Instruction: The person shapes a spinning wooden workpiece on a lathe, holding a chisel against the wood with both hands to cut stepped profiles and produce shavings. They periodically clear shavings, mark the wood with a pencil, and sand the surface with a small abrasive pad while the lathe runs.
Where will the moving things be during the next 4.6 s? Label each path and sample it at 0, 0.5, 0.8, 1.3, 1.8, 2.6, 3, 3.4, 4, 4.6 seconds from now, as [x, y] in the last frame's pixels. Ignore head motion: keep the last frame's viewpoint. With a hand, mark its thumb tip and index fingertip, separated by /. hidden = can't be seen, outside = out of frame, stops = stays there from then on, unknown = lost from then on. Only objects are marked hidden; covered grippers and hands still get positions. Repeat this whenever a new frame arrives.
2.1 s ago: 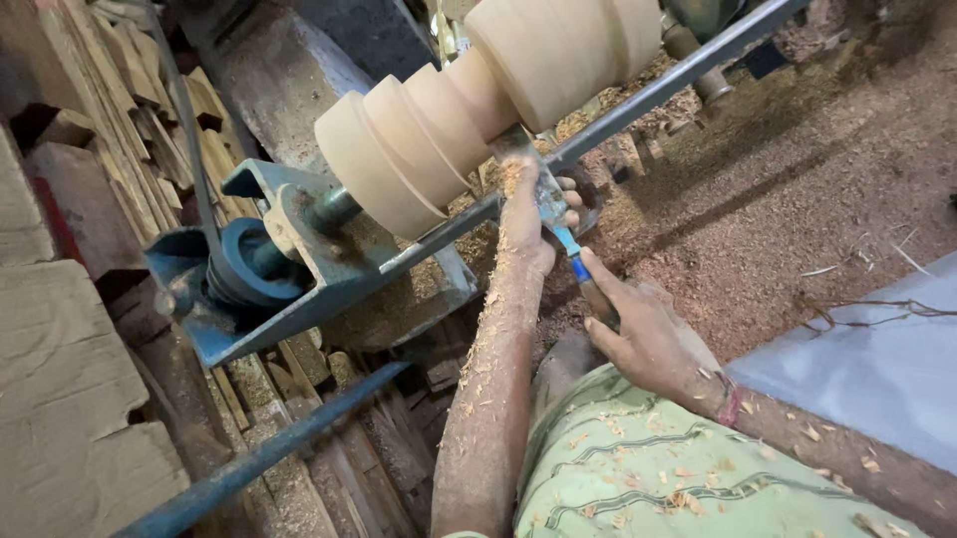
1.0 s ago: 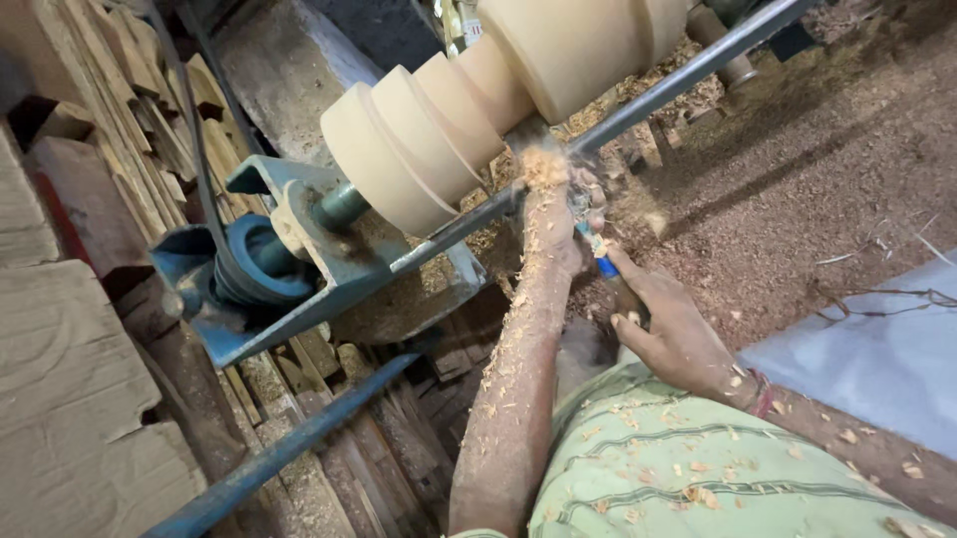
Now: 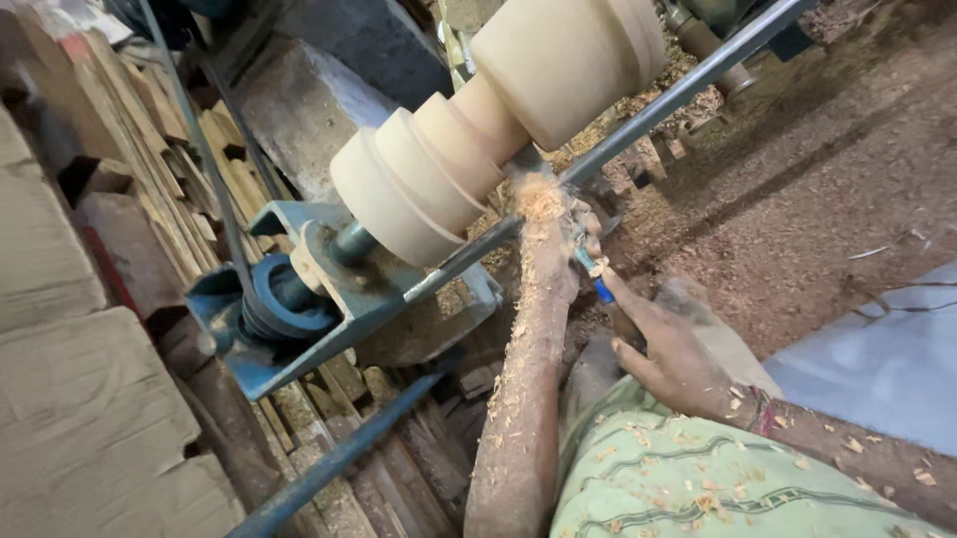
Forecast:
flat chisel with blue collar and wooden handle: [585, 262] [578, 268] [584, 266] [589, 268] [602, 257] [599, 261] [606, 261] [590, 271] [584, 262] [674, 309]
left hand: [552, 199]/[578, 211] [533, 198]/[565, 209] [551, 199]/[572, 209] [546, 197]/[574, 207] [569, 188]/[589, 203] [560, 186]/[586, 202] [577, 196]/[596, 206] [561, 208]/[578, 213] [560, 205]/[579, 211] [634, 283]/[656, 282]
right hand: [615, 347]/[611, 269] [620, 352]/[605, 276] [617, 347]/[612, 268] [621, 351]/[613, 275] [636, 342]/[628, 261] [636, 352]/[626, 269] [641, 351]/[631, 268] [620, 358]/[612, 282] [623, 347]/[617, 272] [733, 385]/[721, 322]

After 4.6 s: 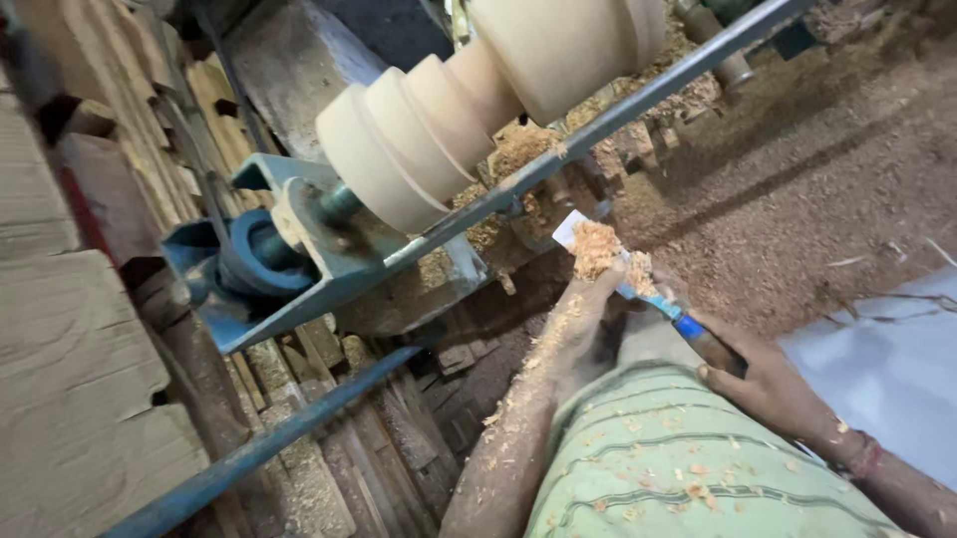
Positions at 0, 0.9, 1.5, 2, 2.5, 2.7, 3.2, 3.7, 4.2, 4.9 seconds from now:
flat chisel with blue collar and wooden handle: [653, 299] [613, 161] hidden hidden hidden hidden hidden hidden hidden hidden
pointed flat steel turning tool: hidden hidden [639, 167] [647, 283] [589, 229] [579, 214] [585, 206] [599, 201] [593, 167] [594, 164]
left hand: [617, 270]/[639, 271] [573, 247]/[579, 254] [584, 270]/[590, 276] [625, 237]/[636, 243] [540, 187]/[570, 191] [529, 182]/[564, 184] [529, 177]/[559, 177] [548, 180]/[586, 178] [550, 162]/[591, 176] [547, 161]/[589, 170]
right hand: [702, 376]/[697, 314] [624, 160]/[618, 142] [643, 183]/[639, 167] [687, 347]/[676, 324] [626, 283]/[613, 218] [626, 267]/[606, 209] [643, 266]/[617, 232] [643, 256]/[618, 202] [666, 213]/[634, 163] [667, 203]/[629, 153]

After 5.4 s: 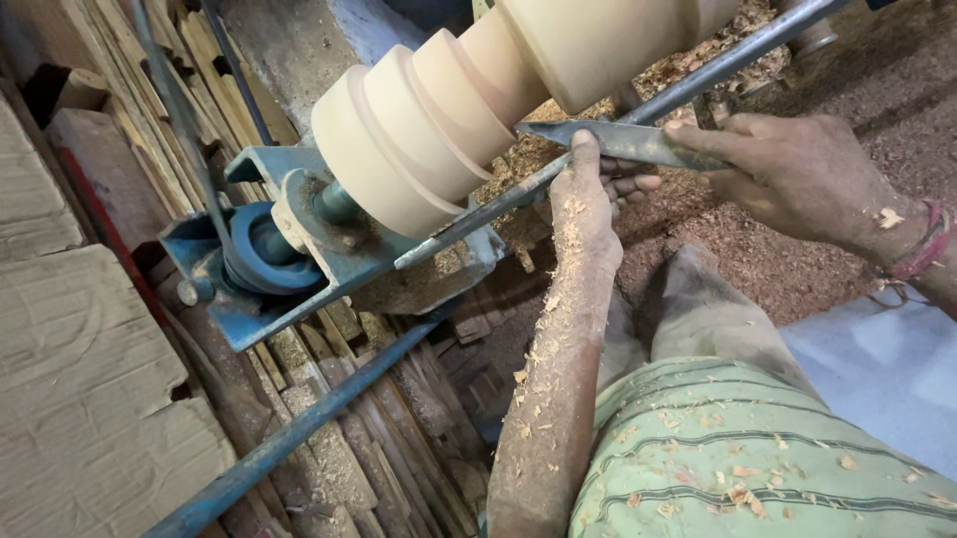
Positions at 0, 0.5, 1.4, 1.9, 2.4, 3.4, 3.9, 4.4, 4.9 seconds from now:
pointed flat steel turning tool: [631, 143] [625, 142] [688, 248] [705, 255] [735, 275] [671, 87] hidden hidden hidden
left hand: [578, 137]/[623, 150] [574, 136]/[616, 144] [659, 239]/[670, 255] [669, 253]/[668, 262] [653, 305]/[645, 303] [584, 354]/[585, 363] [565, 391]/[565, 381] [572, 393]/[572, 382] [591, 424]/[594, 413]
right hand: [709, 203]/[677, 135] [708, 194]/[671, 129] [734, 304]/[732, 242] [755, 319]/[760, 263] [778, 343]/[782, 300] [678, 83]/[681, 61] [796, 359]/[790, 347] [817, 365]/[807, 353] [836, 355]/[820, 344]

